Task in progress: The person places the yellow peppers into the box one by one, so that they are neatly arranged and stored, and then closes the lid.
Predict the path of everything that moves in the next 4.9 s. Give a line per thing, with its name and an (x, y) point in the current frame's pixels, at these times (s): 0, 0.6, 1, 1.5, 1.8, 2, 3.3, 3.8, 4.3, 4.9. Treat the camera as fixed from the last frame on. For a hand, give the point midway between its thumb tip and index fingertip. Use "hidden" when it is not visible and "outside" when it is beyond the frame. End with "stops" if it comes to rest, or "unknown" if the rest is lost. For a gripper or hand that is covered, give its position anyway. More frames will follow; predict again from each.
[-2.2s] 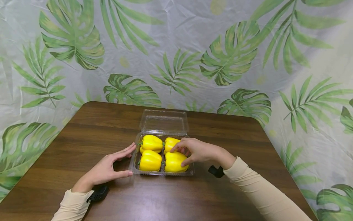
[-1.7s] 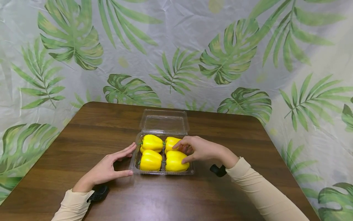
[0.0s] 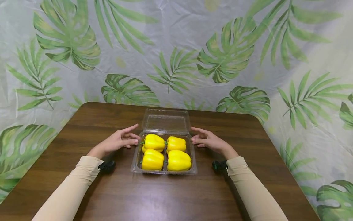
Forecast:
left hand: (141, 132) (145, 130) (145, 129) (145, 126) (145, 123) (145, 121) (141, 111) (142, 109) (142, 111) (140, 116)
right hand: (194, 133) (194, 134) (194, 134) (194, 129) (194, 126) (194, 124) (198, 112) (199, 112) (200, 114) (200, 120)

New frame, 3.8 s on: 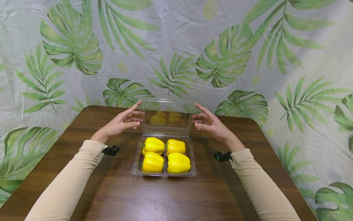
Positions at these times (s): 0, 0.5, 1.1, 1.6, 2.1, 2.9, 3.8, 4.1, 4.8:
clear plastic clamshell box: (165, 142) (166, 143) (165, 145) (165, 147) (165, 149) (164, 153) stops
left hand: (143, 112) (143, 113) (141, 118) (139, 124) (137, 130) (137, 143) (139, 150) (139, 152) (140, 155)
right hand: (198, 114) (199, 117) (199, 122) (200, 128) (202, 134) (199, 147) (197, 152) (196, 153) (195, 157)

